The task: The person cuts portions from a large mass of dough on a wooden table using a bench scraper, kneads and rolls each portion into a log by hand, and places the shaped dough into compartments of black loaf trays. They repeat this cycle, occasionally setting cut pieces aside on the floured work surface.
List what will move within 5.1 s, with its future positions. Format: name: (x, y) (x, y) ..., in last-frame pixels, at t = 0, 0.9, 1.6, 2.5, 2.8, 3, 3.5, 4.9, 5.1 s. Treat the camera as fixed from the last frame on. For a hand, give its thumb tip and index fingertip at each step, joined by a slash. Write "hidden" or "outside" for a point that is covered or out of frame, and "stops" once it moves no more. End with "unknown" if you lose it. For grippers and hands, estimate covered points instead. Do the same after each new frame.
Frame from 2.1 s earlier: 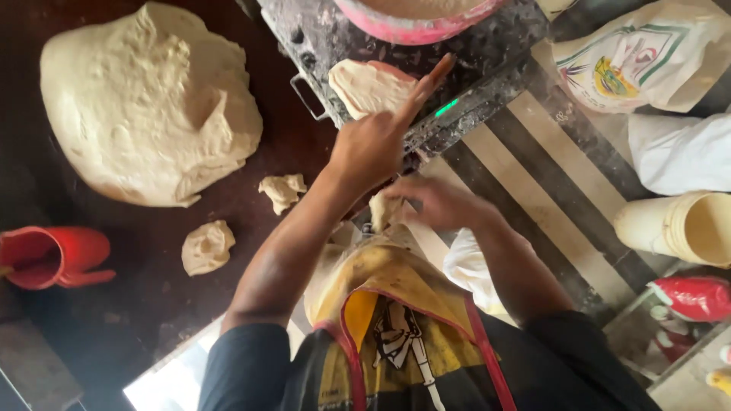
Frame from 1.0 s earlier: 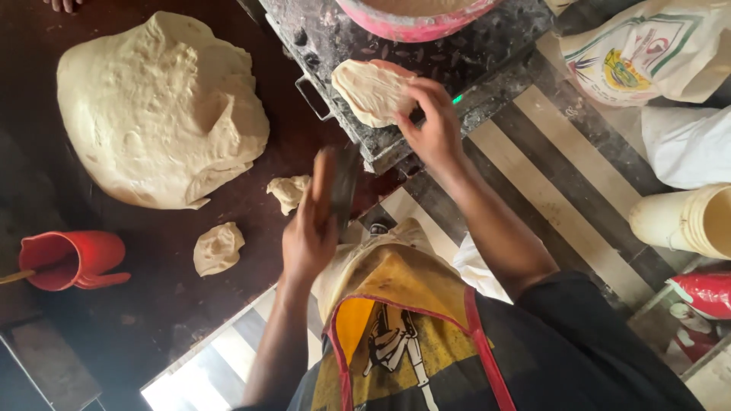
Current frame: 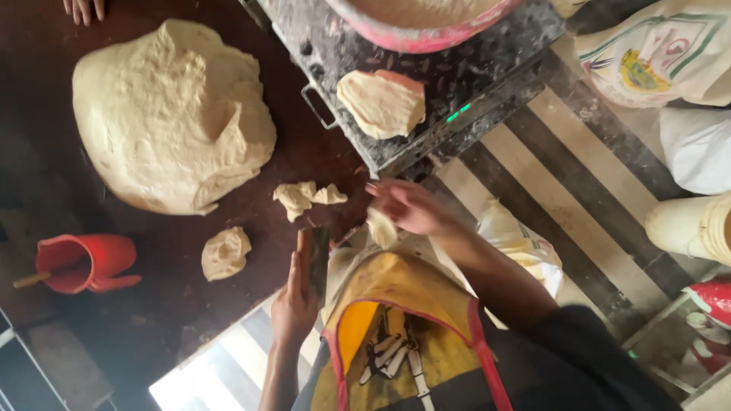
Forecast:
bench scraper with wooden handle: (313, 260) (305, 256) (262, 282) (356, 119) (334, 127) (231, 154) (341, 129) (352, 197) (350, 195)
flat oval dough portion: (382, 103) (394, 134) hidden hidden hidden hidden hidden hidden hidden
rounded dough portion: hidden hidden hidden hidden (333, 162) (314, 162) (346, 157) (433, 77) (433, 77)
left hand: (313, 287)/(294, 251) (301, 287)/(283, 255) (269, 312)/(240, 291) (339, 137)/(338, 126) (311, 148)/(306, 134) (248, 184)/(227, 175) (327, 157)/(326, 138) (348, 219)/(333, 192) (350, 217)/(333, 187)
right hand: (395, 206)/(369, 193) (412, 137)/(400, 125) unknown

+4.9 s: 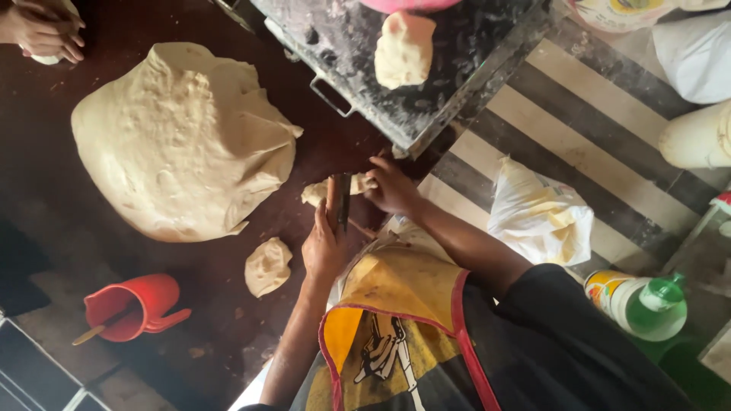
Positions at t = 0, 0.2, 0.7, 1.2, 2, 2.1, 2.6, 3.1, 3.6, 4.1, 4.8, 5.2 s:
bench scraper with wooden handle: (339, 202) (336, 201) (346, 192) (344, 204) (308, 247) (309, 253) (285, 252) (229, 255) (303, 165) (237, 180) (283, 230) (331, 225)
rounded dough portion: (404, 49) (404, 49) (404, 49) (357, 73) (280, 74) (190, 2) (44, 98) hidden hidden hidden hidden hidden
tapered dough portion: hidden hidden hidden hidden hidden hidden hidden hidden (312, 206) (294, 194) (339, 181) (432, 81)
left hand: (340, 224)/(319, 201) (341, 223)/(318, 197) (351, 223)/(325, 195) (349, 233)/(330, 209) (319, 278)/(292, 261) (316, 281)/(286, 266) (294, 280)/(269, 267) (230, 283)/(212, 275) (291, 188)/(292, 174) (249, 210)/(229, 201) (295, 237)/(257, 222) (332, 243)/(307, 222)
right hand: (367, 187)/(366, 175) (350, 193)/(351, 188) (358, 197)/(358, 196) (352, 121)/(353, 75) (256, 21)/(248, 15) outside (154, 169)/(118, 142) (279, 187)/(279, 176) (300, 212)/(292, 203) (308, 219)/(294, 195) (341, 189)/(333, 183) (417, 128)/(429, 102)

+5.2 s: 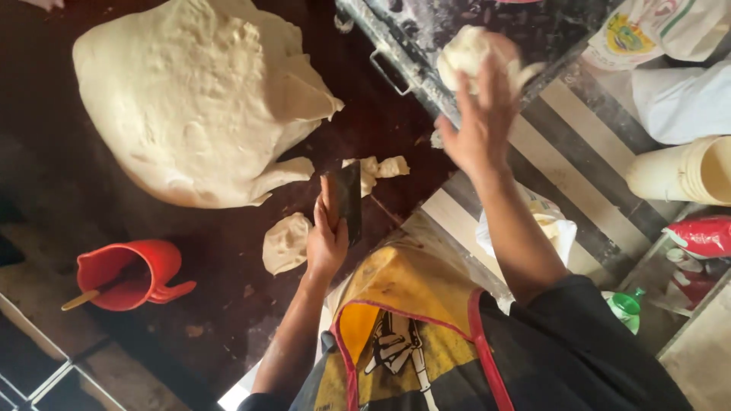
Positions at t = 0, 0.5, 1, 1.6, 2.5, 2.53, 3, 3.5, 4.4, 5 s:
bench scraper with wooden handle: (342, 202) (345, 208) (316, 212) (328, 176) (312, 231) (315, 235) (309, 240) (291, 287) (272, 350) (223, 350)
tapered dough portion: (474, 59) (444, 68) (380, 89) (380, 89) (370, 96) (370, 97) (355, 176) hidden hidden hidden
left hand: (340, 221)/(316, 195) (345, 233)/(317, 211) (320, 228)/(290, 213) (330, 195)/(312, 169) (322, 252)/(293, 245) (324, 253)/(295, 246) (321, 262)/(291, 252) (311, 307)/(278, 310) (277, 365)/(260, 371) (228, 363)/(206, 375)
right hand: (455, 107)/(477, 78) (451, 111)/(459, 87) (345, 177)/(338, 166) (359, 195)/(353, 182) (338, 149)/(328, 128) (344, 136)/(334, 104) (356, 192)/(333, 169) unknown

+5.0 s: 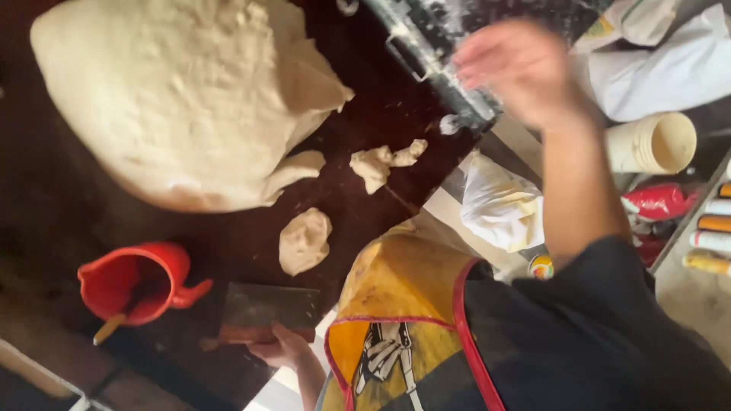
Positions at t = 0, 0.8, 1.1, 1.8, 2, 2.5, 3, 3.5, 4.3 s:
bench scraper with wooden handle: (268, 314) (281, 320) (241, 273) (293, 167) (262, 213) (298, 247) (342, 220) (361, 193) (522, 33)
folded dough portion: hidden hidden hidden (326, 188) (322, 192) (538, 114) (473, 70) (411, 72) (444, 59)
left hand: (277, 327)/(251, 341) (286, 337)/(265, 334) (254, 293)/(228, 288) (291, 192)/(285, 168) (276, 237)/(251, 224) (304, 269)/(287, 266) (346, 242)/(326, 234) (368, 213)/(340, 195) (496, 86)/(509, 5)
right hand: (475, 78)/(460, 57) (296, 230)/(274, 218) (254, 210)/(243, 202) (335, 198)/(322, 174) (319, 195)/(309, 170) (498, 131)/(548, 125) (477, 148)/(478, 144) (416, 84)/(413, 60) (482, 106)/(491, 87)

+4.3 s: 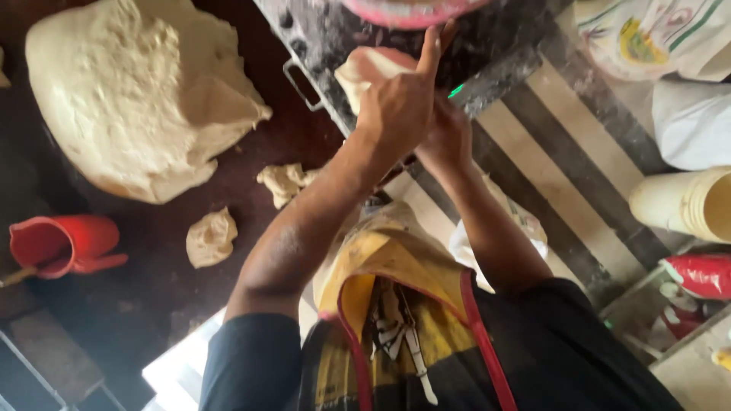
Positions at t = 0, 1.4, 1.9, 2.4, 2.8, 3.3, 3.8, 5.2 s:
bench scraper with wooden handle: (433, 55) (321, 167) (417, 64) (287, 186) (237, 248) (274, 224) (320, 185) (238, 267)
folded dough portion: (368, 75) (363, 95) (361, 81) (359, 95) stops
small dough scrap: hidden hidden hidden (358, 207) (284, 191) (279, 198) stops
left hand: (414, 104)/(418, 28) (321, 201)/(286, 154) (391, 119)/(402, 45) (300, 215)/(265, 185) (254, 272)/(196, 268) (281, 241)/(258, 213) (316, 217)/(313, 178) (251, 295)/(214, 278)
right hand: (405, 122)/(412, 105) (395, 102)/(395, 78) (402, 114)/(409, 105) (380, 212)/(367, 189) (302, 206)/(288, 193) (321, 209)/(320, 180) (340, 195)/(335, 191) unknown

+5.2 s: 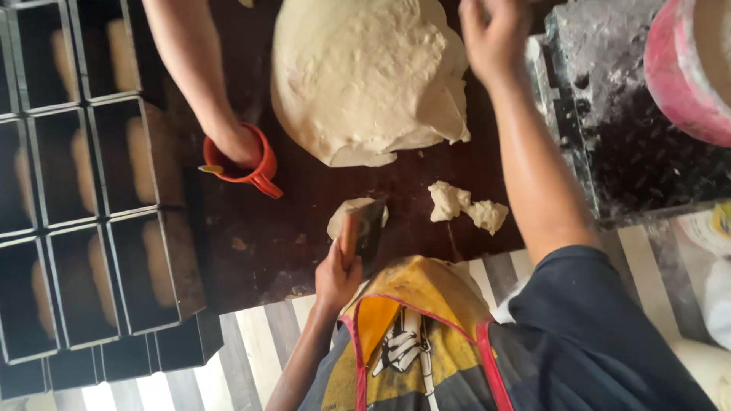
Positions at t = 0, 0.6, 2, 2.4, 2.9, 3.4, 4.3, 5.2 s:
bench scraper with wooden handle: (362, 232) (492, 124) (454, 132) (411, 171) (457, 213) (458, 204) (463, 206) (357, 241)
lumpy dough portion: hidden (485, 146) outside outside outside outside outside (348, 177)
small dough scrap: (488, 215) (488, 215) (488, 215) (480, 210) (466, 214) (459, 215) (444, 217) (444, 217)
left hand: (358, 261)/(340, 229) (464, 134)/(470, 123) (440, 154)/(439, 129) (404, 195)/(392, 170) (446, 237)/(444, 202) (450, 223)/(456, 188) (453, 231)/(451, 194) (353, 261)/(335, 238)

